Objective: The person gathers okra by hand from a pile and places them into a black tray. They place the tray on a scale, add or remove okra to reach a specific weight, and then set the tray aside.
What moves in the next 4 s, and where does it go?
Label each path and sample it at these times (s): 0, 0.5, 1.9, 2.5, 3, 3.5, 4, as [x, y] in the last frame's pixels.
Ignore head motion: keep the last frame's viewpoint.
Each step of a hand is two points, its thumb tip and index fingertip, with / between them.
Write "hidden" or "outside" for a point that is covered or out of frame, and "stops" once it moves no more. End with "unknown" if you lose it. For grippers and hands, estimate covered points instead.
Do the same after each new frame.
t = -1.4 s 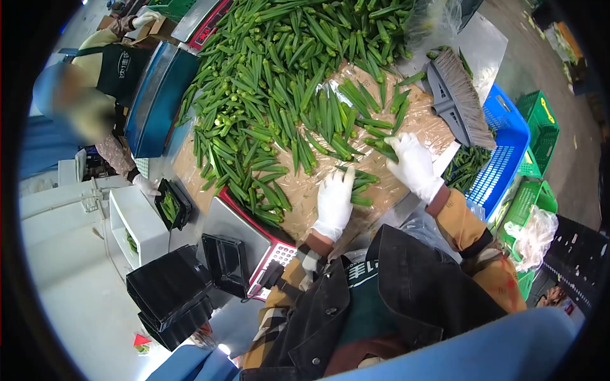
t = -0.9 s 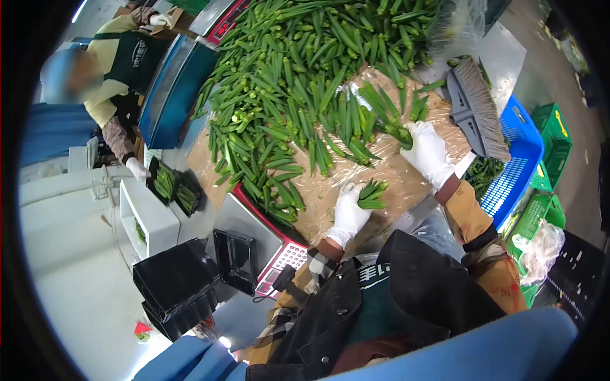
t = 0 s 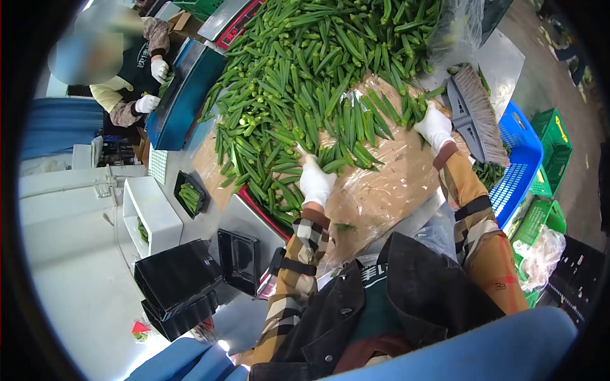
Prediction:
black plastic tray: [239, 260] [239, 260] [239, 260] [239, 260] [239, 260] [239, 260] [206, 238]
bunch of okra: [322, 160] [365, 197] [229, 266] [229, 266] [229, 266] [229, 266] [202, 246]
okra pod: hidden hidden hidden [316, 207] [296, 228] [332, 226] [351, 220]
left hand: [332, 172]/[315, 159] [363, 212]/[364, 194] [220, 306]/[217, 299] [232, 290]/[226, 285] [234, 276]/[226, 275] [223, 293]/[213, 292] [215, 259]/[215, 252]
right hand: [415, 125]/[428, 105] [373, 194]/[365, 184] [302, 207]/[308, 198] [303, 206]/[308, 200] [290, 230]/[284, 227] [322, 207]/[318, 214] [344, 208]/[339, 210]

